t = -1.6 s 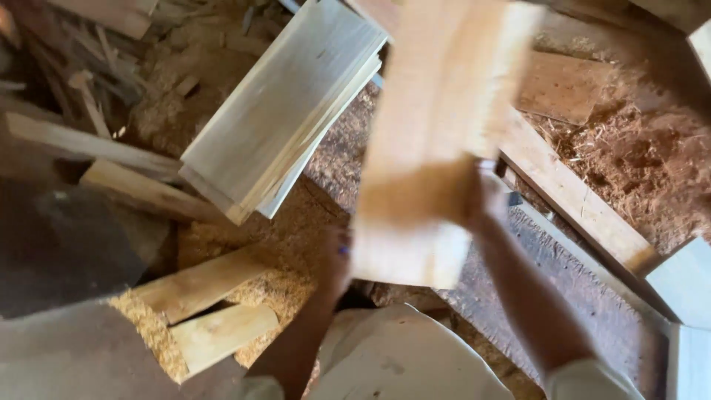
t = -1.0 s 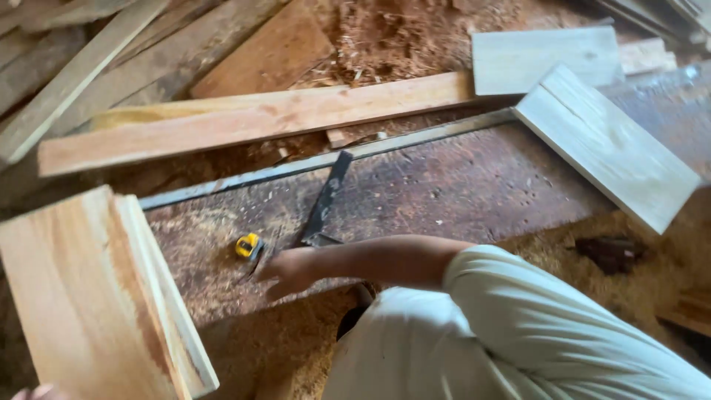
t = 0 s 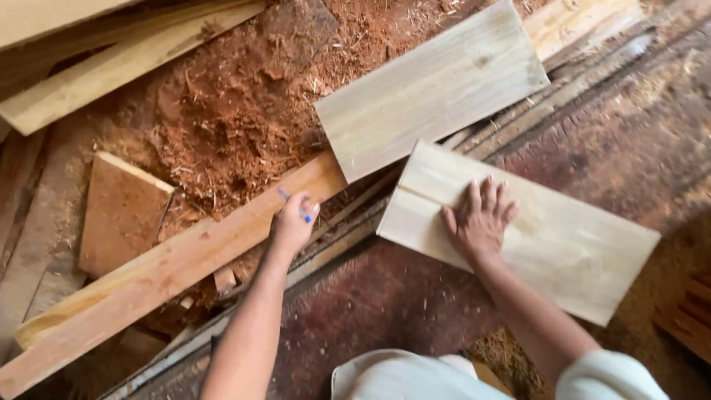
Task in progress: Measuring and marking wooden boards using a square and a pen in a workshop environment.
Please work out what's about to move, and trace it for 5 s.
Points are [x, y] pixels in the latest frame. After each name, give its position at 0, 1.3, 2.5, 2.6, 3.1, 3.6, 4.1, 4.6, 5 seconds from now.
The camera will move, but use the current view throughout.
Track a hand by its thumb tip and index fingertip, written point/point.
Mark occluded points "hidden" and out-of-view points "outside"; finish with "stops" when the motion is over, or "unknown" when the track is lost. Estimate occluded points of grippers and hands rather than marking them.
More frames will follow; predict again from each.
pale wooden board with a knot: [431, 91] [269, 242] [373, 324] [368, 324] [395, 324] outside [337, 356] [342, 352] [342, 352]
black metal try square: outside outside [214, 383] [209, 381] [218, 371] [218, 381] outside outside [273, 356]
blue ballpoint pen: [294, 206] [127, 346] outside outside outside outside outside outside outside
left hand: [319, 208]/[309, 194] [206, 330]/[163, 343] outside outside outside outside outside outside outside
right hand: [442, 208]/[472, 181] [442, 198]/[468, 176] [473, 356]/[486, 359] [449, 377]/[451, 384] [457, 389]/[461, 381] outside [266, 362]/[288, 347] outside [268, 338]/[264, 317]

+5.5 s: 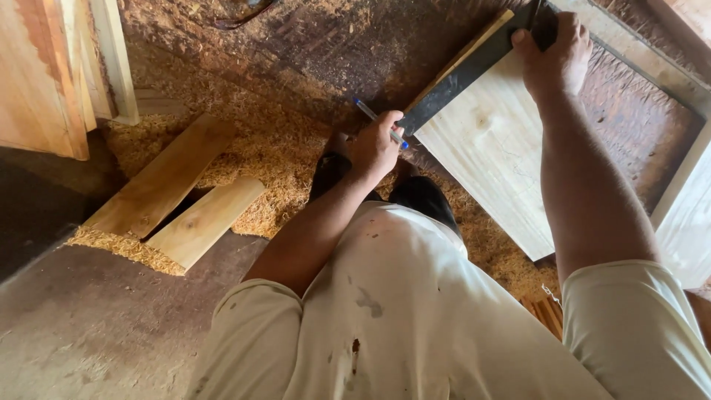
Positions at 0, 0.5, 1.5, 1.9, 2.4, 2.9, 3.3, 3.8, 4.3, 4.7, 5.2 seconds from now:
pale wooden board with a knot: [505, 139] [505, 139] [505, 139] [505, 139] [505, 139] [505, 139] [505, 139] [505, 139] [525, 161] [687, 244] [635, 210]
black metal try square: [472, 69] [472, 70] [476, 62] [476, 68] [479, 60] [481, 61] [467, 69] [306, 13] [289, 38] stops
blue ballpoint pen: [381, 123] [381, 122] [381, 106] [507, 10] [391, 112] [410, 107] [340, 115] [286, 52] [471, 42] [459, 112] [388, 125]
left hand: [397, 127]/[401, 116] [401, 127]/[401, 120] [404, 102]/[399, 88] [524, 12]/outside [410, 108]/[404, 119] [428, 102]/[437, 88] [363, 111]/[362, 93] [297, 43]/[288, 15] [480, 66]/[488, 41] [473, 137]/[471, 115] [411, 128]/[404, 108]
right hand: [519, 35]/[551, 27] [523, 39]/[552, 31] [438, 102]/[519, 37] [437, 102]/[518, 39] [439, 99]/[520, 37] [436, 102]/[517, 39] [490, 54]/[554, 25] [364, 109]/[390, 70] [545, 222]/[510, 220] outside [663, 146]/[670, 140]

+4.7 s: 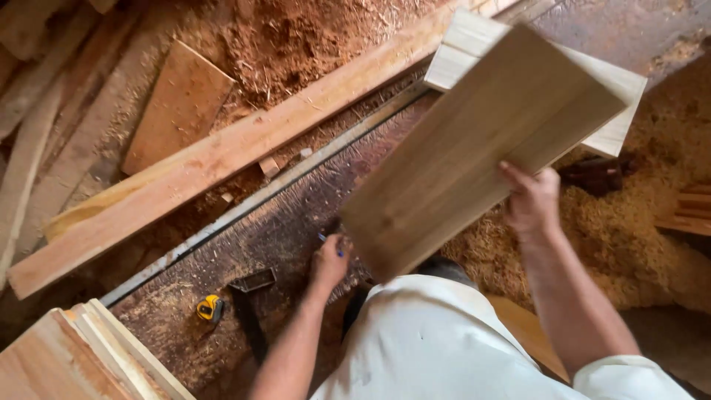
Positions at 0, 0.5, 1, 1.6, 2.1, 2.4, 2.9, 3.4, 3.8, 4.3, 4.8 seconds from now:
pale wooden board with a knot: [478, 150] [419, 183] [402, 171] stops
pale wooden board with a crack: [594, 89] [594, 89] [594, 89] [556, 53] [541, 78] [458, 184] [427, 212] [415, 209] [421, 212] [424, 215] [427, 218]
blue ballpoint pen: [332, 244] [295, 299] [300, 271] [345, 147] [361, 124] [296, 198] [283, 211] hidden hidden hidden hidden
left hand: [351, 243]/[343, 235] [304, 287]/[298, 281] [309, 256]/[303, 255] [361, 145]/[355, 141] [395, 138]/[367, 101] [333, 219]/[316, 203] [309, 236]/[304, 220] [310, 233]/[298, 224] [310, 237]/[299, 228] [316, 242]/[305, 236] [313, 243]/[304, 237]
right hand: [496, 159]/[505, 157] [353, 179]/[363, 167] [380, 126]/[378, 105] [484, 25]/[502, 19] [443, 109]/[451, 81] [371, 205]/[369, 189] [575, 183]/[588, 160] [545, 182]/[515, 181] [560, 181]/[519, 177] [551, 188]/[517, 181] [558, 188]/[522, 182]

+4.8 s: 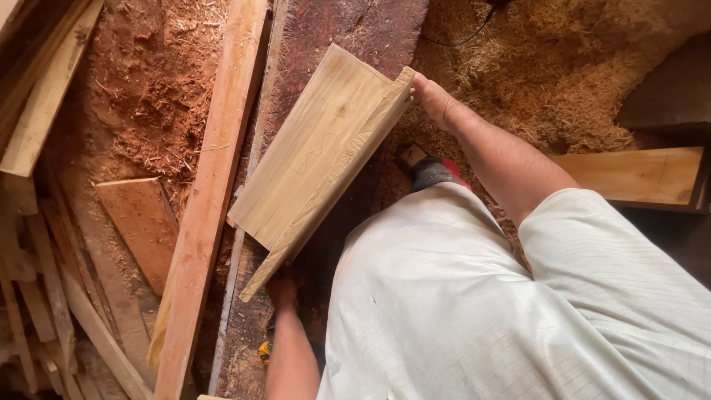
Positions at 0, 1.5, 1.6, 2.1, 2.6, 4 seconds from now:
pale wooden board with a crack: [331, 187] [344, 180] [340, 186] [289, 243] [294, 238] [275, 270]
blue ballpoint pen: hidden [276, 265] [278, 273] [280, 295] [283, 288] [303, 324]
left hand: [287, 261]/[282, 259] [300, 252]/[290, 249] [295, 261]/[286, 256] [278, 286]/[280, 279] [281, 280]/[280, 272] [301, 316]/[300, 311]
right hand: [405, 73]/[392, 83] [410, 87]/[391, 103] [406, 95]/[386, 105] [417, 190]/[428, 174] [409, 215]/[419, 197] [325, 263]/[318, 254]

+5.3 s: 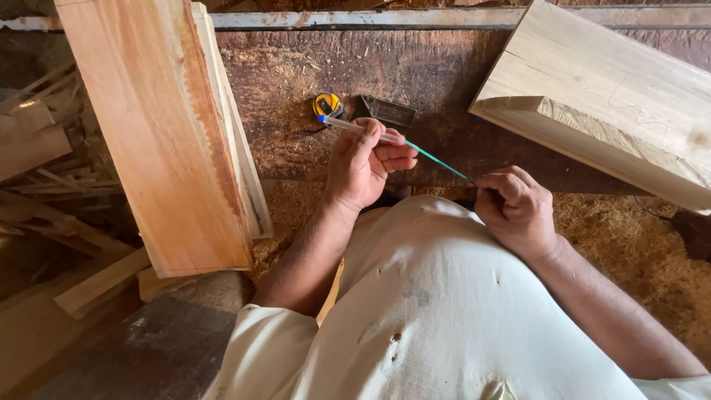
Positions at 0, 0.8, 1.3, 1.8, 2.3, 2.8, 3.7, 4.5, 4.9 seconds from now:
pale wooden board with a crack: [611, 150] [611, 150] [611, 150] [611, 150] [611, 150] [611, 150] [611, 150] [611, 150] [702, 207]
blue ballpoint pen: [361, 130] [403, 152] [347, 164] [357, 163] [365, 151] [395, 150] [425, 164] [438, 129] [487, 115]
left hand: [373, 123]/[380, 132] [413, 153]/[419, 154] [355, 163]/[362, 160] [366, 164]/[372, 163] [378, 151]/[381, 148] [408, 152]/[410, 147] [453, 171]/[453, 162] [456, 123]/[459, 119] [517, 134]/[508, 95]
right hand: [485, 188]/[477, 183] [447, 180]/[453, 162] [470, 138]/[476, 118] [469, 133]/[472, 127] [437, 152]/[438, 143] [440, 172]/[442, 162] [475, 164]/[465, 177] [572, 199]/[564, 190] outside

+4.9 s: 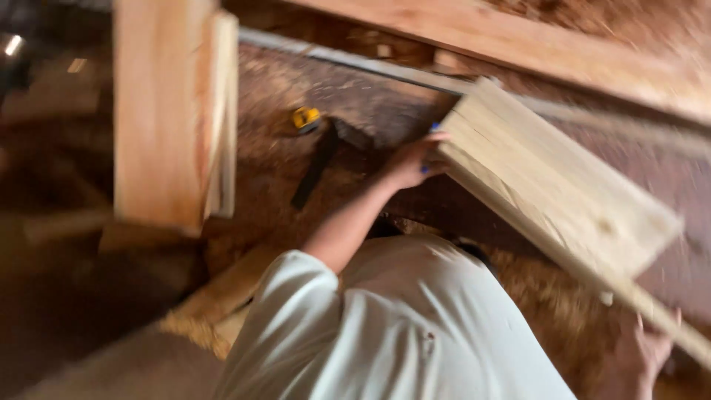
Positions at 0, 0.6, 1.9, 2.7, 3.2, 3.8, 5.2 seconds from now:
pale wooden board with a crack: [572, 256] [457, 160] [159, 128] [155, 111] stops
black metal try square: [322, 156] [322, 156] [322, 156] [329, 163] [404, 164] [485, 141] [475, 130]
blue ballpoint pen: [430, 148] [284, 164] [112, 246] [208, 211] [363, 213] [422, 181] [422, 165]
left hand: [450, 169]/[450, 137] [291, 147]/[292, 156] [118, 232]/[120, 236] [209, 185]/[209, 179] [394, 211]/[397, 196] [433, 182]/[429, 173] [438, 162]/[432, 157]
right hand: [624, 304]/[659, 304] [564, 198]/[563, 183] [345, 162]/[350, 172] [348, 148]/[355, 112] [408, 200]/[426, 176] [438, 201]/[452, 161] [447, 193]/[445, 152]

